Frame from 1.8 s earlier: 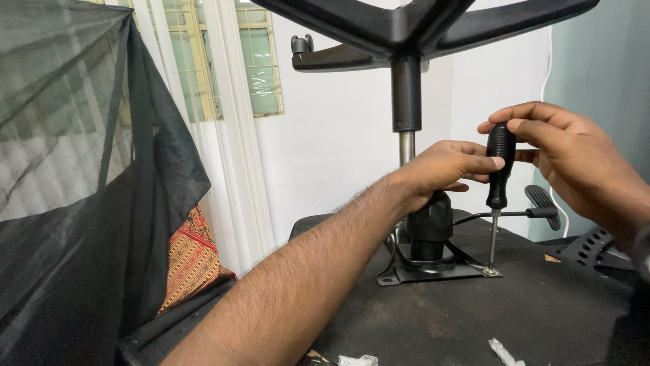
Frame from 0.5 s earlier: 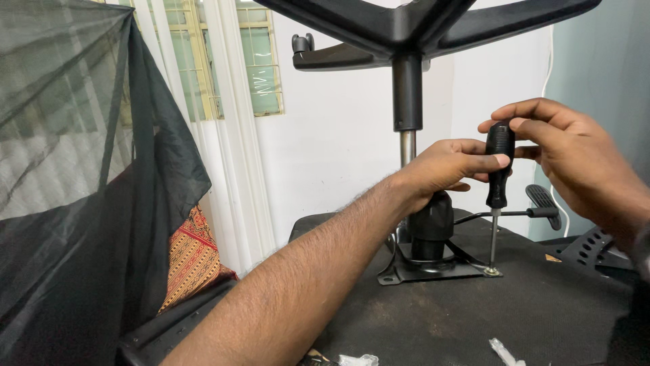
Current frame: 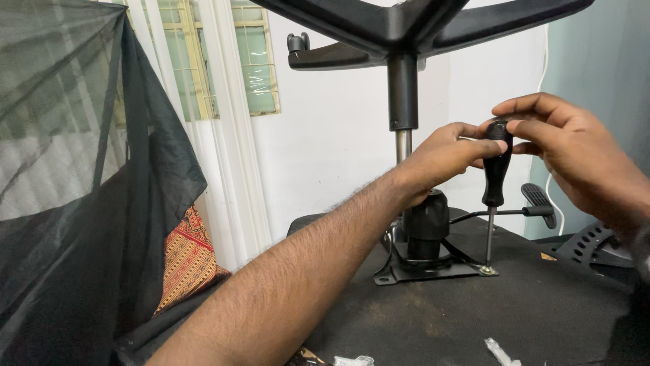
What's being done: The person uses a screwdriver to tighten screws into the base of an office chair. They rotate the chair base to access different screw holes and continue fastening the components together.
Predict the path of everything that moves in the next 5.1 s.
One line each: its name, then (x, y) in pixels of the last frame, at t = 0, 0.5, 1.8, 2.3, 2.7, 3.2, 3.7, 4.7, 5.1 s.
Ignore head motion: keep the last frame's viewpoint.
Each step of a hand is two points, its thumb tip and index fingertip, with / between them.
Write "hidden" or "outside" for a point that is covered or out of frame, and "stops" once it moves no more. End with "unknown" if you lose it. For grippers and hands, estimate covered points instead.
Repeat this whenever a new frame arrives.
left hand: (499, 147)/(484, 139) (514, 158)/(477, 129) (517, 162)/(478, 129) (502, 157)/(479, 135) (518, 164)/(477, 134) (501, 161)/(476, 134) (510, 155)/(478, 133) (512, 158)/(474, 127) (508, 150)/(472, 126)
right hand: (516, 126)/(501, 118) (499, 131)/(497, 121) (505, 129)/(509, 116) (518, 123)/(501, 120) (501, 132)/(507, 119) (515, 121)/(499, 118) (514, 124)/(505, 112) (512, 117)/(516, 102) (511, 120)/(513, 104)

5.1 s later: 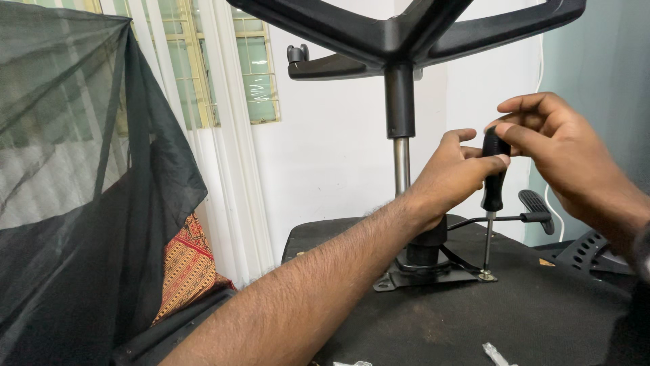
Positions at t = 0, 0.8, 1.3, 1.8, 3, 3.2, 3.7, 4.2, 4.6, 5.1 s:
left hand: (502, 159)/(467, 135) (492, 155)/(466, 130) (505, 162)/(466, 133) (496, 161)/(469, 134) (512, 163)/(468, 135) (497, 160)/(472, 134) (512, 164)/(470, 133) (509, 168)/(470, 135) (500, 161)/(471, 131) (516, 167)/(471, 132)
right hand: (505, 129)/(506, 114) (512, 125)/(501, 113) (495, 133)/(491, 125) (507, 126)/(497, 117) (503, 133)/(502, 116) (516, 127)/(502, 116) (502, 136)/(503, 118) (501, 134)/(506, 115) (515, 126)/(502, 116) (502, 132)/(509, 110)

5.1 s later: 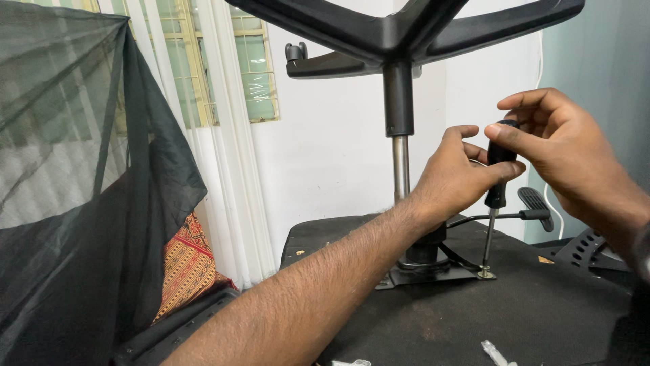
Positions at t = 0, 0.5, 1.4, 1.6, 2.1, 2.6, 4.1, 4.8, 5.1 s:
black-handled screwdriver: (497, 188) (493, 186) (485, 189) stops
left hand: (513, 167)/(468, 132) (504, 165)/(466, 129) (498, 159)/(479, 121) (497, 159)/(476, 123) (479, 158)/(472, 119) (495, 161)/(471, 123) (497, 160)/(459, 122) stops
right hand: (500, 132)/(506, 110) (502, 125)/(505, 112) (483, 137)/(502, 118) (486, 139)/(501, 123) (498, 132)/(487, 124) (488, 137)/(495, 123) (485, 136)/(495, 121) (485, 137)/(499, 115) (495, 133)/(495, 116)

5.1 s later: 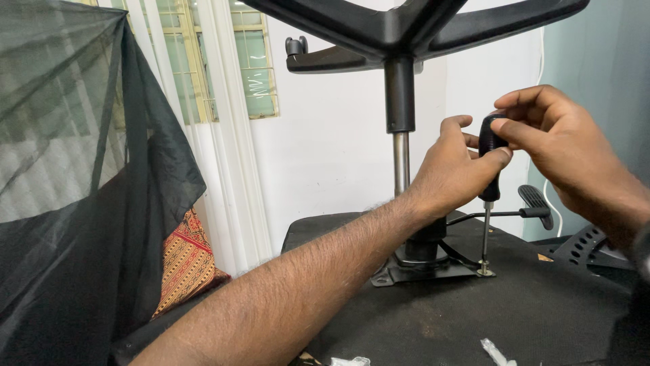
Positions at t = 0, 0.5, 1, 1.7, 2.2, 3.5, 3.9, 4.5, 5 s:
left hand: (503, 154)/(463, 119) (503, 157)/(465, 121) (496, 158)/(467, 124) (507, 150)/(468, 121) (506, 152)/(464, 116) (496, 160)/(463, 132) (499, 166)/(469, 139) (496, 160)/(473, 138) (511, 166)/(478, 151)
right hand: (502, 128)/(502, 110) (495, 127)/(506, 104) (511, 123)/(504, 109) (503, 126)/(502, 109) (499, 126)/(502, 111) (495, 134)/(486, 115) (491, 132)/(487, 114) (512, 126)/(498, 112) (495, 135)/(503, 113)

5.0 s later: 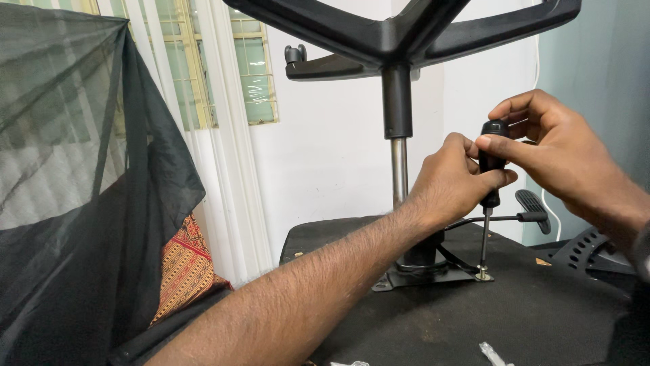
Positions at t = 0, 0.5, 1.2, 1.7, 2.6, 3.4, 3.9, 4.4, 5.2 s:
left hand: (507, 173)/(473, 159) (491, 174)/(471, 155) (493, 173)/(475, 156) (498, 174)/(476, 157) (497, 177)/(477, 162) (493, 173)/(473, 153) (500, 175)/(472, 160) stops
right hand: (490, 143)/(497, 121) (495, 136)/(490, 122) (505, 130)/(493, 118) (496, 136)/(491, 120) (503, 139)/(492, 122) (511, 131)/(496, 122) (495, 139)/(489, 123) stops

